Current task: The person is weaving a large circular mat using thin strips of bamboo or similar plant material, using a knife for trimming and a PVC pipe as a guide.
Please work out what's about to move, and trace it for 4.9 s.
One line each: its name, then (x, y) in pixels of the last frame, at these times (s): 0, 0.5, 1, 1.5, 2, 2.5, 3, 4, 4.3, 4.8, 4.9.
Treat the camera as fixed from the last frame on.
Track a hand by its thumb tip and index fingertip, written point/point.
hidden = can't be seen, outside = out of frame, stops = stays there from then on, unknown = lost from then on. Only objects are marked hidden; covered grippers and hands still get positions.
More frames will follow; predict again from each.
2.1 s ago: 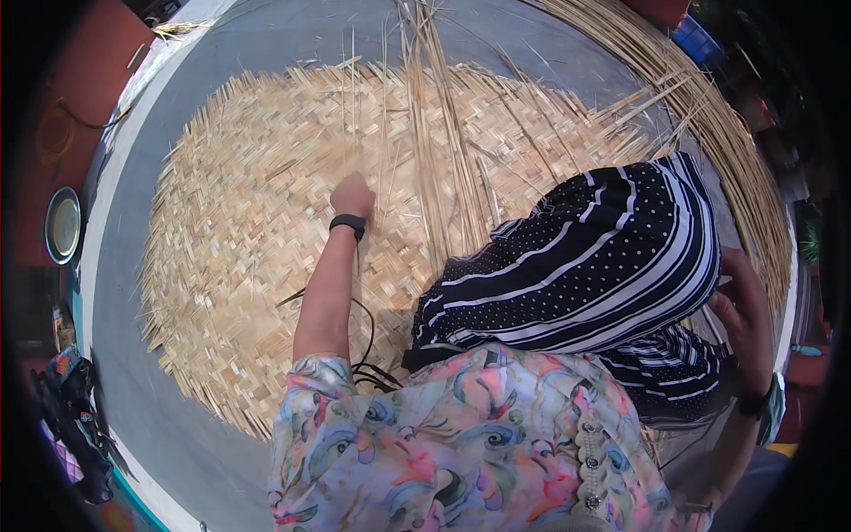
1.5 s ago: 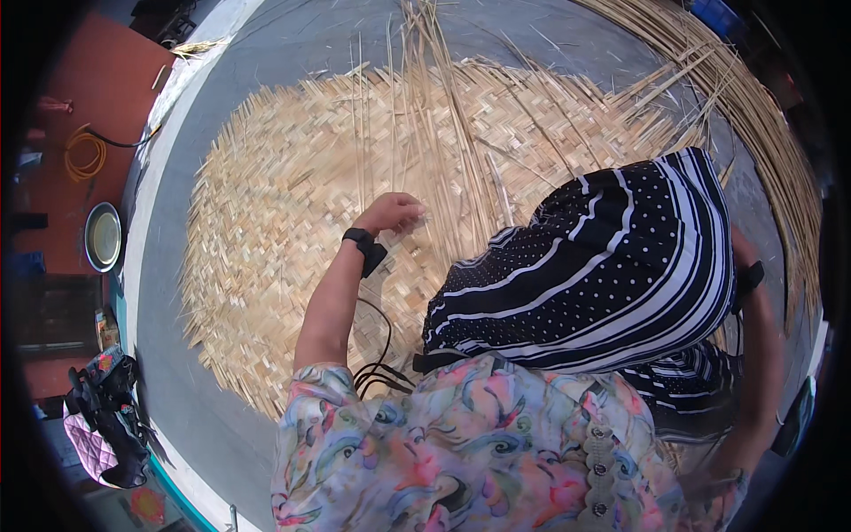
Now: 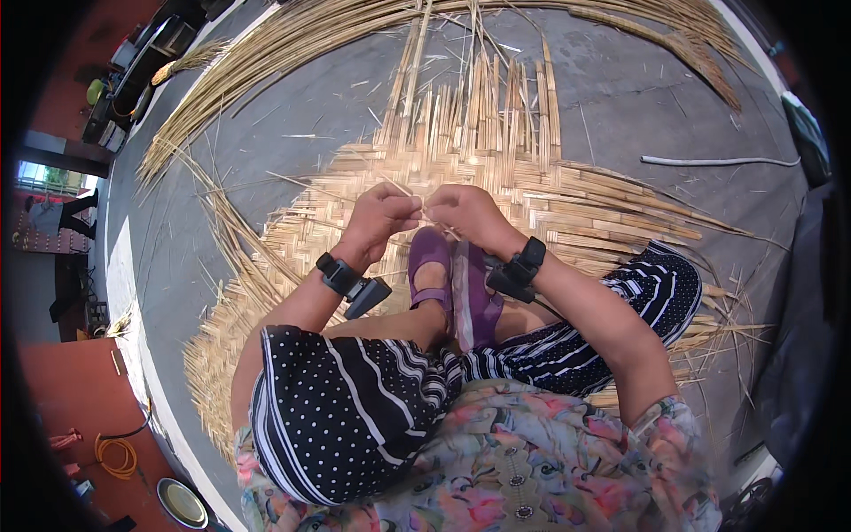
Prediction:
dark-bladed knife: hidden hidden hidden (495, 257) (495, 257) (495, 257) (495, 257) (495, 257) (495, 257) (489, 249) (494, 235)
short bamboo strip: (420, 207) (435, 207) (435, 219) (476, 181) (449, 138) (429, 152) (423, 138) (426, 130) (441, 125) hidden hidden
thin bamboo sliver: hidden hidden (421, 199) (413, 206) (406, 212) (399, 226) (398, 228) (395, 230) (398, 229) hidden hidden
left hand: (416, 199)/(411, 196) (436, 208)/(431, 206) (424, 201)/(425, 198) (422, 169)/(418, 167) (396, 201)/(397, 191) (378, 224)/(382, 215) (378, 225)/(384, 217) (379, 225)/(384, 215) (379, 226)/(383, 217) (361, 152)/(364, 142) (355, 141)/(360, 132)
right hand: (429, 214)/(427, 216) (444, 218)/(447, 220) (443, 231)/(446, 230) (476, 206)/(478, 209) (438, 156)/(439, 158) (429, 166)/(432, 162) (433, 168)/(432, 158) (430, 156)/(440, 145) (445, 177)/(451, 165) (510, 253)/(507, 246) (515, 240)/(513, 233)

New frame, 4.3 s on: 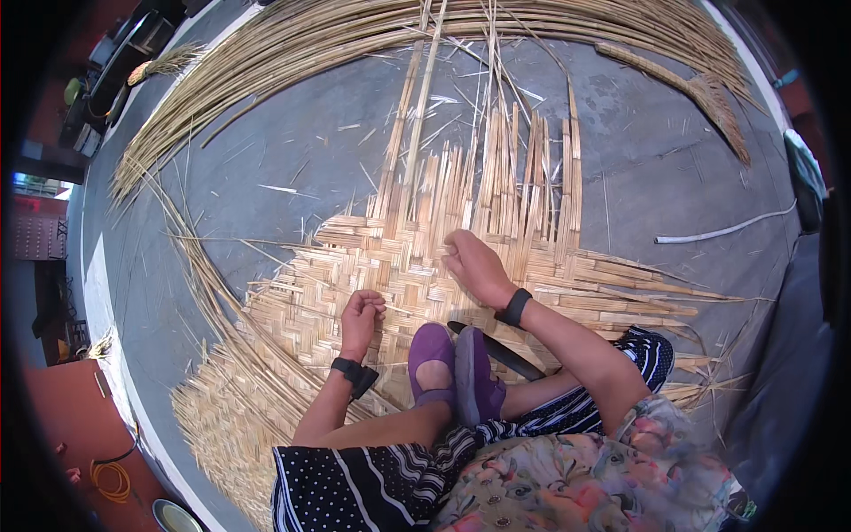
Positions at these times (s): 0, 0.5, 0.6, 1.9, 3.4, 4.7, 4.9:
dark-bladed knife: (497, 351) (492, 340) (499, 329) hidden (469, 296) stops
long flat bamboo strip: (398, 130) (398, 130) (398, 130) (381, 131) (547, 155) (504, 272) (505, 350)
left hand: (373, 304)/(377, 295) (353, 233)/(356, 219) (346, 222)/(351, 209) (388, 192)/(397, 190) (544, 192)/(546, 192) (435, 283)/(439, 263) (368, 349)/(374, 335)
right hand: (450, 265)/(457, 250) (512, 344)/(510, 337) (520, 334)/(518, 328) (415, 237)/(406, 221) (563, 198)/(555, 193) (590, 293)/(578, 293) (622, 348)/(610, 348)

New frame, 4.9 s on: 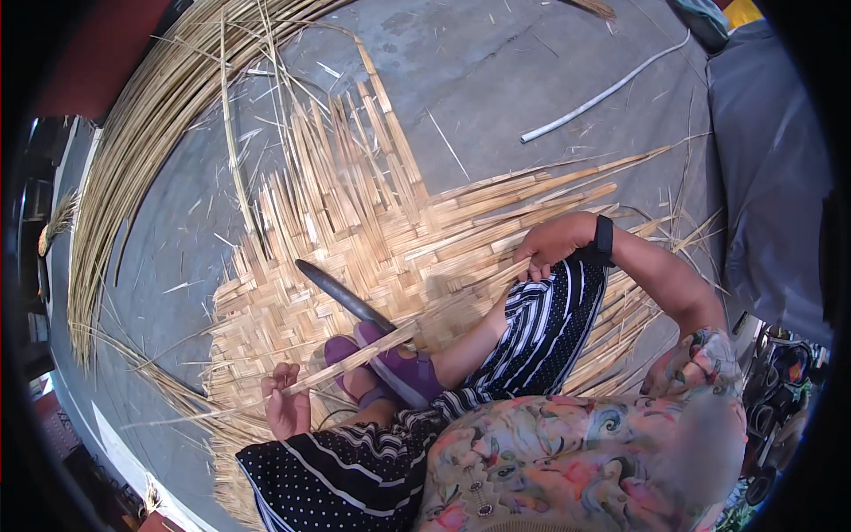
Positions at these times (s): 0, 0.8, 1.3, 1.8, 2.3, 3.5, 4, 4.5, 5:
white PVC pipe: (612, 89) (613, 91) (463, 218) (284, 470) (291, 447) (347, 299) (346, 302) (351, 296) (359, 271)
long flat bamboo strip: (399, 334) (428, 305) (408, 321) stops
left hand: (277, 392)/(277, 379) (304, 409)/(317, 406) (330, 296)/(325, 247) (238, 504)/(242, 500) (278, 457)/(280, 451) (261, 415)/(266, 413) (253, 402)/(259, 403) (247, 387)/(255, 391) (241, 352)/(249, 359)
right hand: (532, 271)/(520, 276) (554, 129)/(547, 123) (241, 366)/(236, 353) (496, 179)/(480, 176) (354, 287)/(342, 278) (354, 299)/(356, 280) (350, 297)/(349, 285) (387, 202)/(386, 181) (400, 195)/(394, 180)

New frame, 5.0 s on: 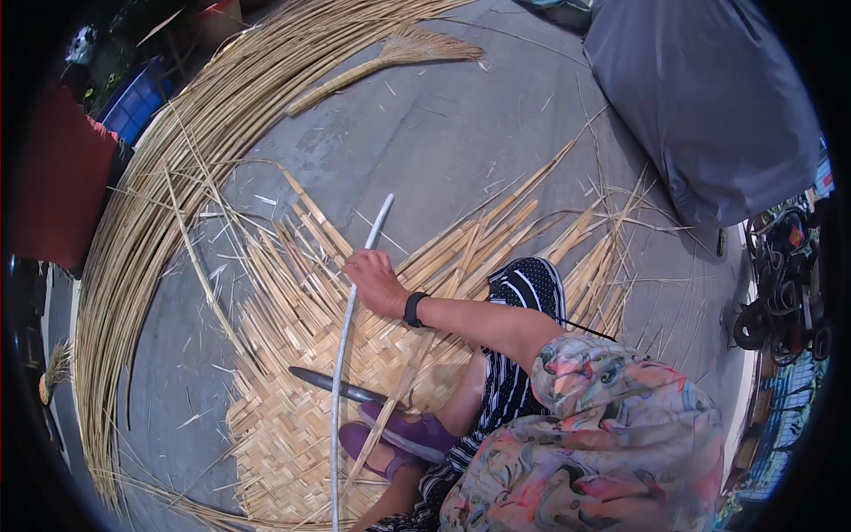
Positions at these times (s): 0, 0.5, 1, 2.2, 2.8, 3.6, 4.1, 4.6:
white PVC pipe: (340, 356) (341, 320) (389, 248) (438, 87) stops
long flat bamboo strip: (415, 362) (415, 362) (415, 362) (348, 389) (300, 381) (292, 187) (279, 232) (317, 335)
left hand: (266, 467)/(276, 471) (225, 493)/(234, 497) (326, 406)/(318, 383) (307, 438)/(302, 437) (228, 522)/(224, 526) (307, 281)/(311, 280) (293, 254)/(282, 239) (218, 404)/(224, 403)
right hand: (356, 288)/(346, 277) (350, 313)/(346, 314) (336, 331)/(330, 328) (411, 368)/(412, 360) (450, 232)/(442, 227) (327, 262)/(329, 257) (323, 260)/(316, 265) (394, 262)/(391, 254)

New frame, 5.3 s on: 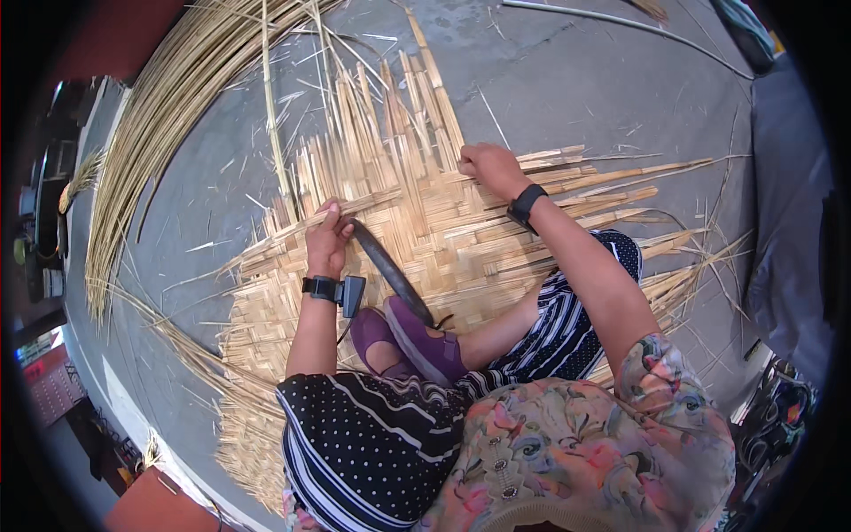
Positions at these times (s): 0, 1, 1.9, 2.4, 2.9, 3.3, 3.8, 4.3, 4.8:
long flat bamboo strip: (379, 198) (379, 208) (376, 202) (366, 204) (373, 194) (358, 205) (317, 229) (307, 178) (335, 135)
left hand: (328, 206)/(331, 199) (352, 178)/(352, 173) (363, 184)/(360, 162) (198, 249)/(189, 240) (314, 204)/(317, 193) (291, 220)/(293, 211) (316, 185)/(321, 182) (320, 184)/(328, 183) (345, 196)/(339, 188)
right hand: (466, 167)/(470, 165) (396, 185)/(406, 182) (392, 199)/(385, 180) (400, 213)/(389, 194) (488, 158)/(490, 155) (469, 171)/(471, 163) (357, 212)/(350, 207) (354, 206)/(358, 203) (358, 191)/(364, 189)

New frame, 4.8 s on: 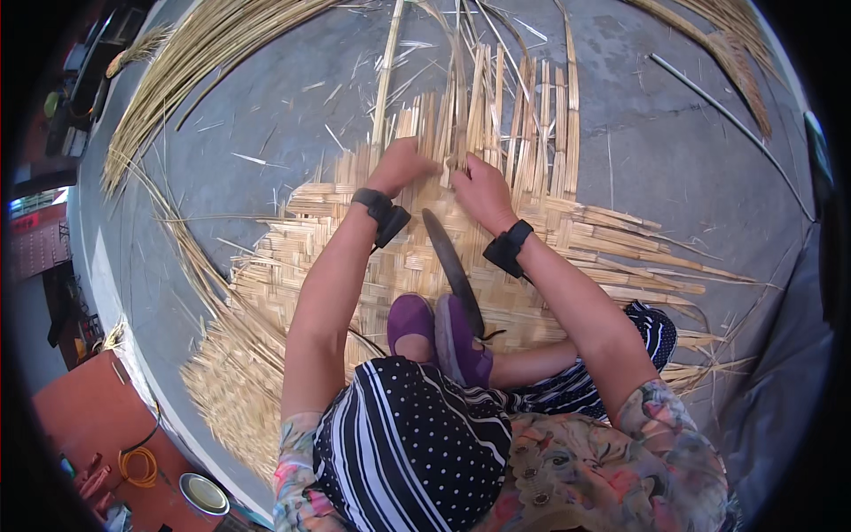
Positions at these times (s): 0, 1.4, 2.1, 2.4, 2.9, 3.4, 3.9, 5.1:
long flat bamboo strip: (456, 106) (463, 112) (370, 185) (360, 188) (368, 205) (368, 205) (368, 205) (386, 184)
left hand: (436, 171)/(430, 159) (424, 157)/(435, 143) (326, 185)/(330, 175) (368, 149)/(376, 139) (386, 164)/(388, 153) (385, 163)/(389, 147) (386, 164)/(388, 146) (403, 199)/(388, 194)
right hand: (456, 174)/(461, 174) (444, 188)/(446, 177) (423, 184)/(411, 163) (408, 192)/(405, 188) (413, 184)/(418, 181) (411, 183)/(418, 183) (411, 182)/(419, 182) (476, 277)/(475, 245)

